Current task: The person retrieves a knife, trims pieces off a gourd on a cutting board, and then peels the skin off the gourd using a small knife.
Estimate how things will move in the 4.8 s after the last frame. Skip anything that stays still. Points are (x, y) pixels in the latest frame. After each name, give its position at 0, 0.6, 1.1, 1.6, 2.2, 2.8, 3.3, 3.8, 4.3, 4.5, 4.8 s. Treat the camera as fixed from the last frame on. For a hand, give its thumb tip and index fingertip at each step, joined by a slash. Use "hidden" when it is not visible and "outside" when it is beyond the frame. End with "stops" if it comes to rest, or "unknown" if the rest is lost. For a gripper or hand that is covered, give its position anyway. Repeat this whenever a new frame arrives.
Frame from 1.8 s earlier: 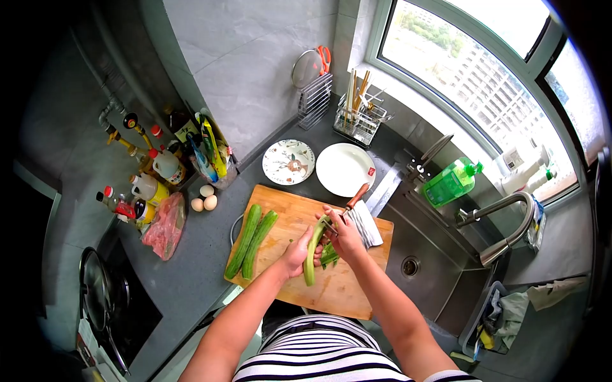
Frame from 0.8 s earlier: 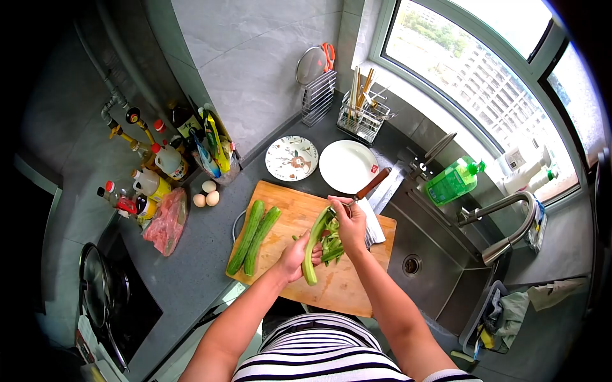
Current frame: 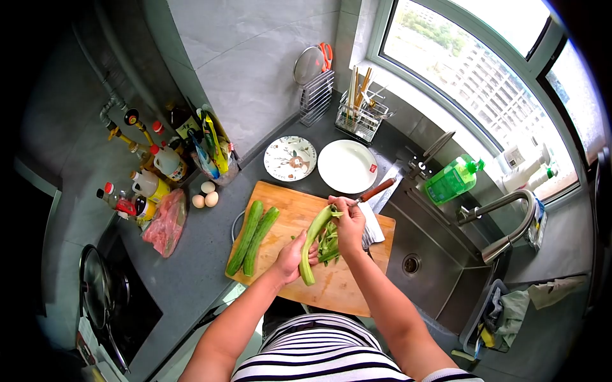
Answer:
small knife with a brown wooden handle: (366, 196) (358, 207) (339, 196) (365, 187) (352, 190) (376, 196) (356, 200) (344, 197) (370, 189) (359, 197) (361, 193)
left hand: (305, 230)/(315, 240) (296, 227)/(309, 237) (313, 226)/(323, 239) (312, 226)/(323, 242) (312, 228)/(322, 238) (308, 232)/(318, 244) (305, 226)/(317, 238) (312, 226)/(316, 245) (313, 234)/(323, 245) (311, 234)/(320, 244) (316, 236)/(323, 247)
right hand: (341, 200)/(336, 200) (337, 220)/(337, 218) (312, 220)/(313, 217) (340, 195)/(337, 195) (325, 206)/(322, 206) (352, 198)/(347, 202) (329, 217)/(326, 215) (316, 220)/(317, 216) (343, 198)/(340, 199) (331, 210)/(330, 209) (334, 201)/(332, 202)

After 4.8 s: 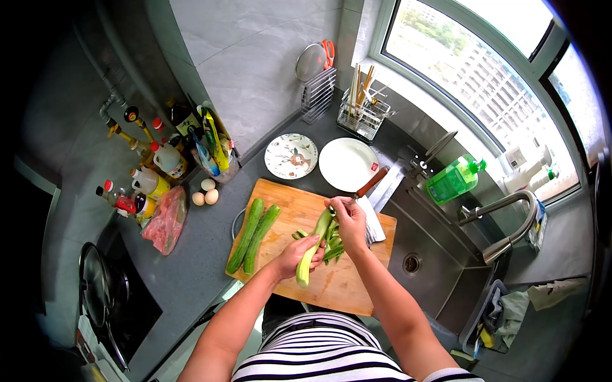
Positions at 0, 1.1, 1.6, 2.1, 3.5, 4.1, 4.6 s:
small knife with a brown wooden handle: (362, 192) (332, 198) (363, 187) (372, 194) (346, 204) (373, 201) (383, 192)
left hand: (317, 235)/(324, 246) (318, 249)/(327, 226) (321, 244)/(331, 226) (308, 241)/(315, 229) (316, 254)/(324, 227) (316, 242)/(322, 231) (316, 244)/(327, 242)
right hand: (336, 200)/(333, 201) (310, 228)/(311, 222) (336, 198)/(332, 197) (347, 206)/(345, 206) (317, 229)/(317, 224) (345, 211)/(345, 208) (353, 196)/(350, 196)

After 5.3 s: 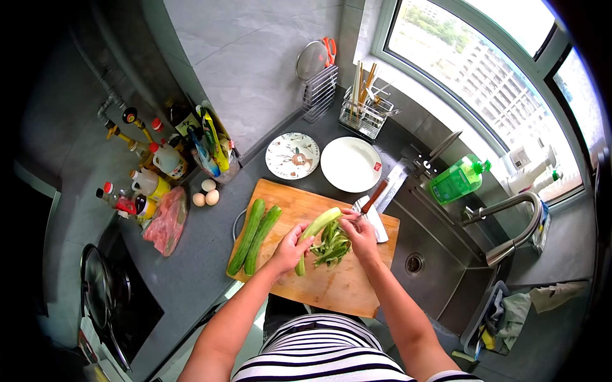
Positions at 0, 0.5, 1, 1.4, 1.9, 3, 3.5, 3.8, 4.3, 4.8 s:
small knife with a brown wooden handle: (368, 205) (365, 209) (364, 211) (368, 207) (388, 208) (321, 205) (343, 210) (351, 211) (342, 209) (380, 194)
slender curved gourd, mostly peeled: (306, 235) (314, 231) (297, 211) (314, 202) (354, 180) (356, 167) stops
thick green gourd: (259, 239) (259, 239) (259, 239) (259, 239) (259, 239) (262, 240) (270, 237) (298, 237) (320, 244) (313, 253)
left hand: (313, 238)/(315, 229) (328, 233)/(327, 231) (307, 208)/(307, 210) (320, 198)/(321, 201) (354, 166)/(355, 167) (273, 233)/(268, 212) (275, 231)/(273, 219) (296, 222)/(293, 215) (294, 215)/(336, 233) (312, 234)/(330, 235)
right hand: (341, 221)/(339, 220) (338, 220)/(335, 219) (343, 225)/(339, 226) (345, 221)/(340, 222) (367, 218)/(362, 219) (304, 225)/(302, 228) (320, 229)/(318, 229) (326, 229)/(324, 228) (315, 238)/(315, 231) (352, 204)/(351, 203)

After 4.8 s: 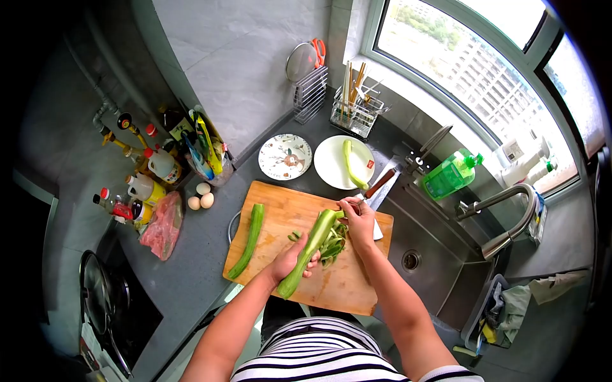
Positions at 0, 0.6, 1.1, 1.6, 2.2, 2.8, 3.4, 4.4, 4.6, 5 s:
small knife with a brown wooden handle: (372, 191) (340, 205) (369, 190) (358, 210) (360, 187) (353, 208) (370, 192) (365, 191) (363, 198) (357, 201)
left hand: (305, 233)/(323, 233) (291, 219)/(327, 229) (314, 239)/(325, 243) (300, 228)/(314, 238) (308, 233)/(326, 242) (318, 254)/(312, 225) (313, 258)/(312, 239) (309, 241)/(324, 243) (299, 237)/(310, 233) (311, 250)/(305, 229)
right hand: (344, 202)/(343, 200) (312, 233)/(314, 227) (342, 200)/(341, 199) (330, 228)/(332, 224) (330, 201)/(328, 201) (329, 226)/(329, 223) (341, 203)/(340, 203) (337, 201)/(337, 202) (335, 215)/(335, 214) (328, 218)/(326, 216)

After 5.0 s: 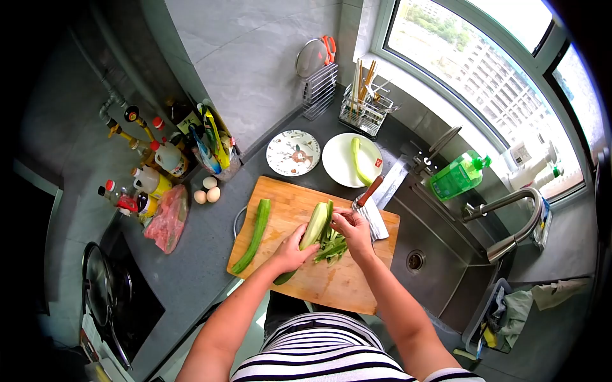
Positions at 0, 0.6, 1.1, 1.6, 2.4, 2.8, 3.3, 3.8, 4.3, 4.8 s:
small knife with a brown wooden handle: (364, 199) (331, 210) (372, 186) (349, 207) (361, 202) (349, 200) (351, 214) (347, 201) (356, 201) (337, 209)
left hand: (317, 247)/(312, 226) (288, 212)/(329, 221) (304, 228)/(332, 238) (285, 215)/(327, 229) (296, 227)/(312, 250) (302, 223)/(330, 234) (303, 229)/(317, 242) (296, 216)/(332, 235) (302, 223)/(318, 237) (294, 213)/(330, 223)
right hand: (335, 215)/(333, 213) (307, 241)/(309, 234) (342, 196)/(339, 197) (319, 231)/(319, 227) (344, 214)/(347, 213) (322, 221)/(321, 219) (341, 224)/(345, 223) (316, 226)/(317, 222) (345, 217)/(347, 218) (311, 235)/(311, 233)

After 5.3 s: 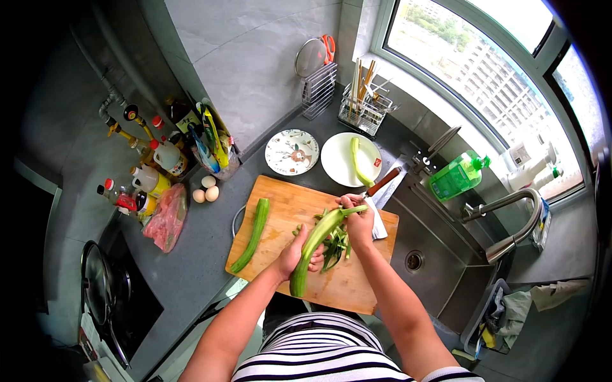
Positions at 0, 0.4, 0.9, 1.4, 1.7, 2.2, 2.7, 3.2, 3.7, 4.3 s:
small knife with a brown wooden handle: (375, 188) (363, 202) (332, 208) (365, 187) (376, 193) (337, 207) (374, 188) (371, 195) (382, 198) (377, 209)
left hand: (303, 223)/(329, 240) (291, 219)/(314, 227) (305, 221)/(327, 225) (308, 223)/(317, 247) (306, 231)/(316, 250) (307, 220)/(325, 235) (306, 233)/(322, 250) (310, 234)/(321, 245) (308, 238)/(317, 248) (317, 244)/(322, 243)
right hand: (345, 197)/(344, 197) (339, 218)/(340, 213) (303, 238)/(307, 234) (333, 201)/(331, 200) (345, 203)/(346, 203) (310, 235)/(310, 231) (342, 201)/(342, 202) (339, 203)/(335, 200) (353, 201)/(348, 202) (353, 206)/(347, 208)

